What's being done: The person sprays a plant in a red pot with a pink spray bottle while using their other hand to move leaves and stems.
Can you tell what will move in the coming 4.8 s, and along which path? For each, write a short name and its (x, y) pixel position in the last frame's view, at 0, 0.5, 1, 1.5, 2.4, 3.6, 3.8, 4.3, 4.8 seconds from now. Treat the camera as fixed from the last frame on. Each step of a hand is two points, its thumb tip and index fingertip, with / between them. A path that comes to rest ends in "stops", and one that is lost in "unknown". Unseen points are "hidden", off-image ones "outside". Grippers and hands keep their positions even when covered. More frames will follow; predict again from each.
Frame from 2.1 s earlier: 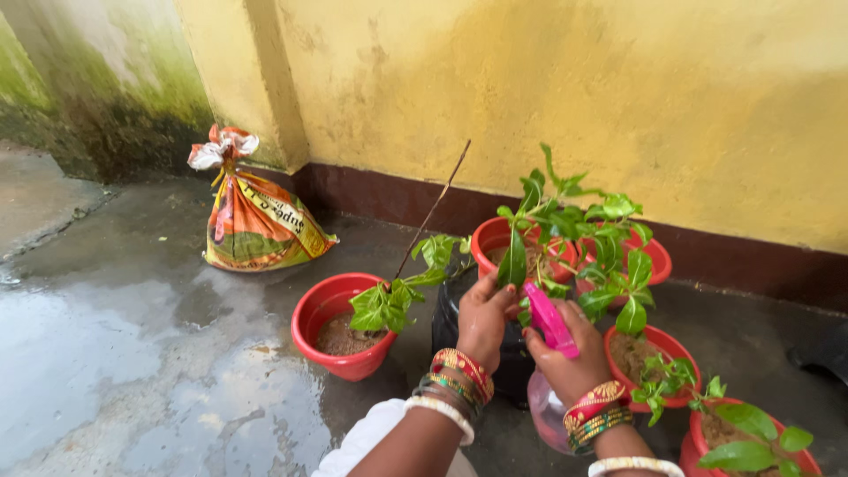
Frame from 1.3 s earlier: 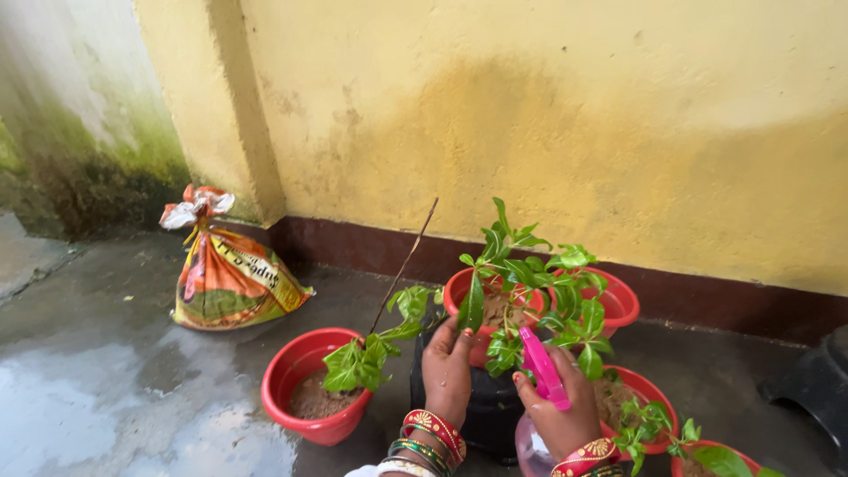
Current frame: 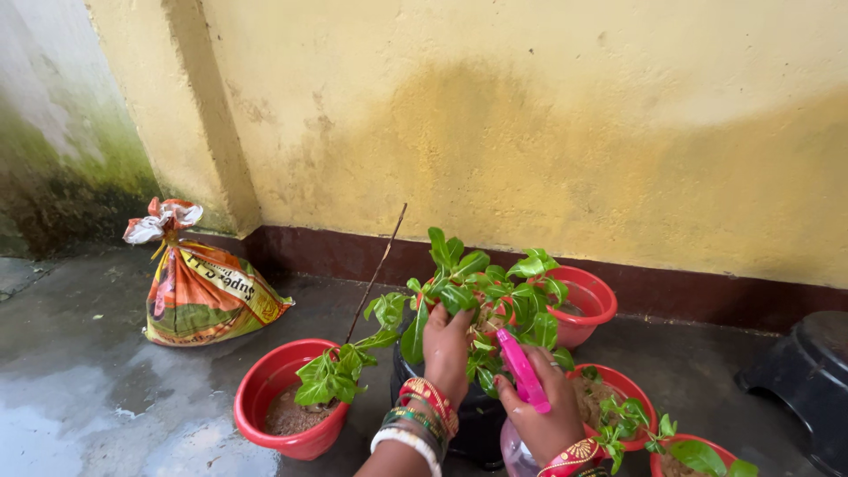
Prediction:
pink spray bottle: (526, 413) (503, 428) (506, 428) (515, 438) (524, 433) (524, 388) (526, 390) (508, 406) (500, 419)
leafy plant in a red pot: (482, 303) (462, 311) (463, 308) stops
left hand: (469, 309)/(471, 297) (446, 340)/(423, 317) (467, 368)/(459, 334) (468, 374)/(467, 335) (480, 363)/(466, 343) (482, 233)/(503, 243) (479, 216)/(501, 233) (449, 301)/(466, 294) (445, 325)/(452, 319)
right hand: (499, 379)/(512, 347) (472, 399)/(477, 364) (474, 404)/(482, 361) (483, 411)/(489, 378) (495, 399)/(509, 375) (501, 364)/(513, 332) (502, 362)/(515, 328) (480, 384)/(488, 347) (473, 389)/(476, 356)

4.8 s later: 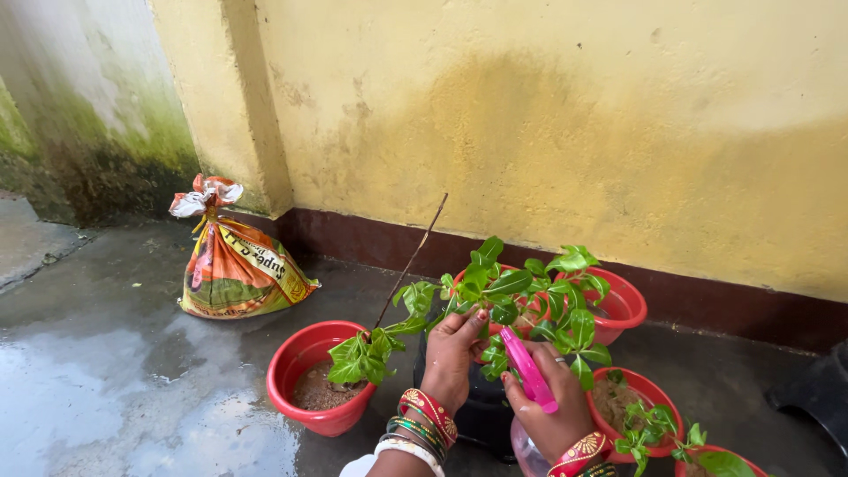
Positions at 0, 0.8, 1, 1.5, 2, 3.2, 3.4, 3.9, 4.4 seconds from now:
pink spray bottle: (533, 409) (529, 407) (528, 420) (539, 427) (540, 426) (546, 424) (542, 426) (535, 412) (536, 405)
left hand: (481, 314)/(488, 309) (483, 329)/(491, 316) (488, 331)/(498, 319) (490, 335)/(499, 321) (494, 337)/(501, 319) (501, 352)/(502, 318) (497, 348)/(497, 317) (495, 346)/(492, 317) (486, 334)/(478, 266)
right hand: (507, 377)/(513, 346) (501, 390)/(513, 352) (500, 389)/(514, 353) (513, 392)/(524, 365) (515, 389)/(526, 365) (524, 390)/(531, 365) (514, 392)/(525, 363) (507, 373)/(521, 344) (512, 370)/(524, 338)

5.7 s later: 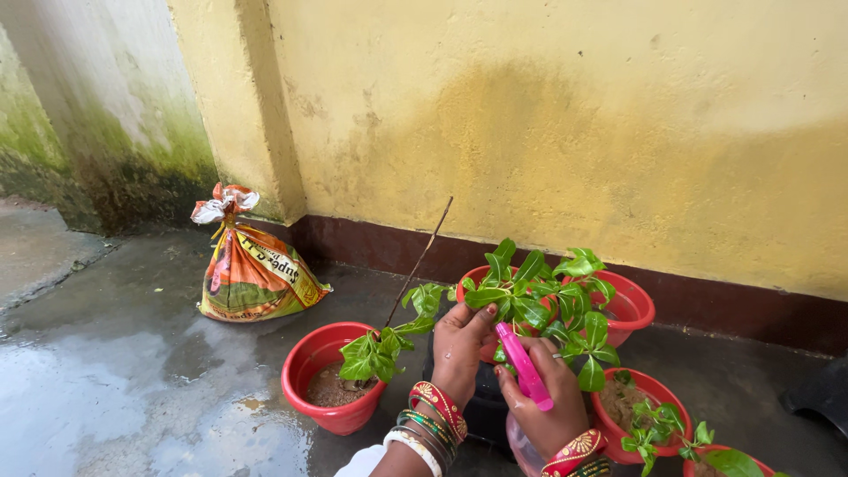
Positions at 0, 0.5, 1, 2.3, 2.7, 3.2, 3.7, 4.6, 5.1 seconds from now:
pink spray bottle: (529, 401) (543, 395) (555, 395) (573, 426) (582, 425) (573, 417) (567, 421) (556, 405) (573, 422)
leafy plant in a red pot: (510, 298) (509, 299) (510, 299) (504, 298) (504, 298) (504, 298) (502, 300) (496, 296) (492, 309)
left hand: (493, 306)/(498, 304) (487, 302)/(494, 295) (476, 276)/(483, 274) (497, 334)/(487, 322) (492, 346)/(491, 321) (494, 375)/(495, 340) (500, 334)/(469, 311) (496, 334)/(464, 303) (494, 298)/(474, 282)
right hand: (500, 370)/(509, 342) (520, 356)/(535, 333) (531, 356)/(546, 333) (549, 393)/(562, 372) (556, 403)/(569, 370) (547, 396)/(559, 367) (542, 407)/(551, 381) (533, 384)/(543, 358) (550, 416)/(559, 388)

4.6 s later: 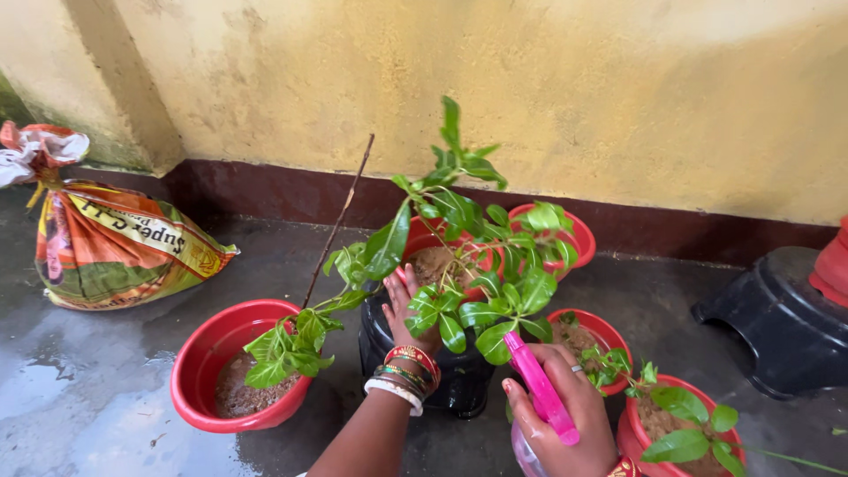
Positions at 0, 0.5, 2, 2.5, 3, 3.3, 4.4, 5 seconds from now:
leafy plant in a red pot: (443, 257) (438, 271) (468, 275) stops
left hand: (445, 300)/(405, 267) (440, 257)/(415, 238) (449, 290)/(452, 285) (461, 283)/(457, 277) (472, 293)/(467, 276) (474, 298)/(466, 271) (478, 308)/(477, 288) (483, 318)/(489, 285)
right hand: (508, 387)/(519, 353) (524, 412)/(533, 378) (522, 367)/(539, 332) (517, 371)/(530, 340) (507, 371)/(522, 345) (508, 375)/(522, 340) (516, 377)/(522, 348) (516, 375)/(524, 346)

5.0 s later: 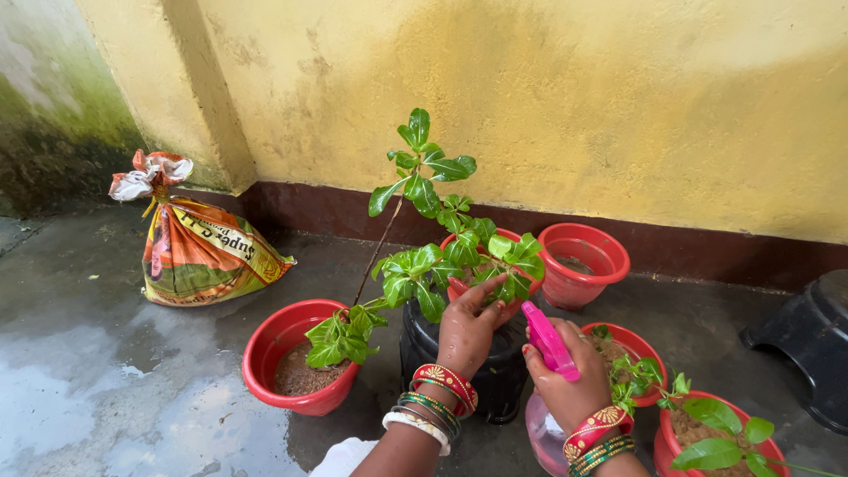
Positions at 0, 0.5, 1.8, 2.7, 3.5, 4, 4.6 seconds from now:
pink spray bottle: (551, 382) (548, 383) (581, 380) (555, 387) (560, 389) (574, 375) (582, 370)
left hand: (502, 304)/(508, 277) (499, 303)/(498, 270) (518, 278)/(507, 277) (506, 306)/(510, 291) (507, 313)/(510, 292) (531, 307)/(524, 277) (535, 280)/(518, 256)
right hand: (528, 348)/(535, 324) (523, 350)/(532, 327) (555, 344)/(571, 319) (528, 357)/(541, 338) (534, 358)/(544, 337) (550, 342)/(564, 312) (560, 337)/(574, 307)

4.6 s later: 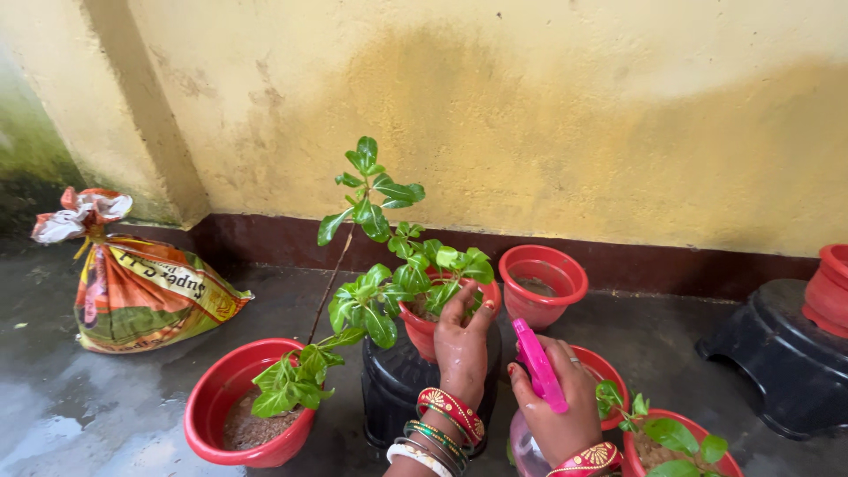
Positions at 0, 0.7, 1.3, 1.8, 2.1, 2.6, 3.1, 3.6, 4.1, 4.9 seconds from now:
pink spray bottle: (537, 403) (536, 406) (506, 415) (508, 419) (522, 410) (532, 398) (532, 392) (525, 398) (517, 403) (525, 404)
left hand: (491, 308)/(474, 284) (477, 297)/(478, 278) (464, 338)/(454, 303) (462, 334)/(449, 298) (465, 333)/(460, 300) (481, 324)/(485, 297) (462, 272)/(448, 255) (473, 319)/(467, 279) (477, 314)/(471, 277) (470, 311)/(466, 286)
right hand: (514, 368)/(526, 337) (511, 371)/(525, 342) (482, 385)/(487, 365) (483, 388)/(491, 366) (493, 373)/(505, 348) (507, 364)/(521, 338) (507, 359)/(522, 332) (500, 363)/(513, 332) (495, 369)/(502, 349) (501, 371)/(512, 343)

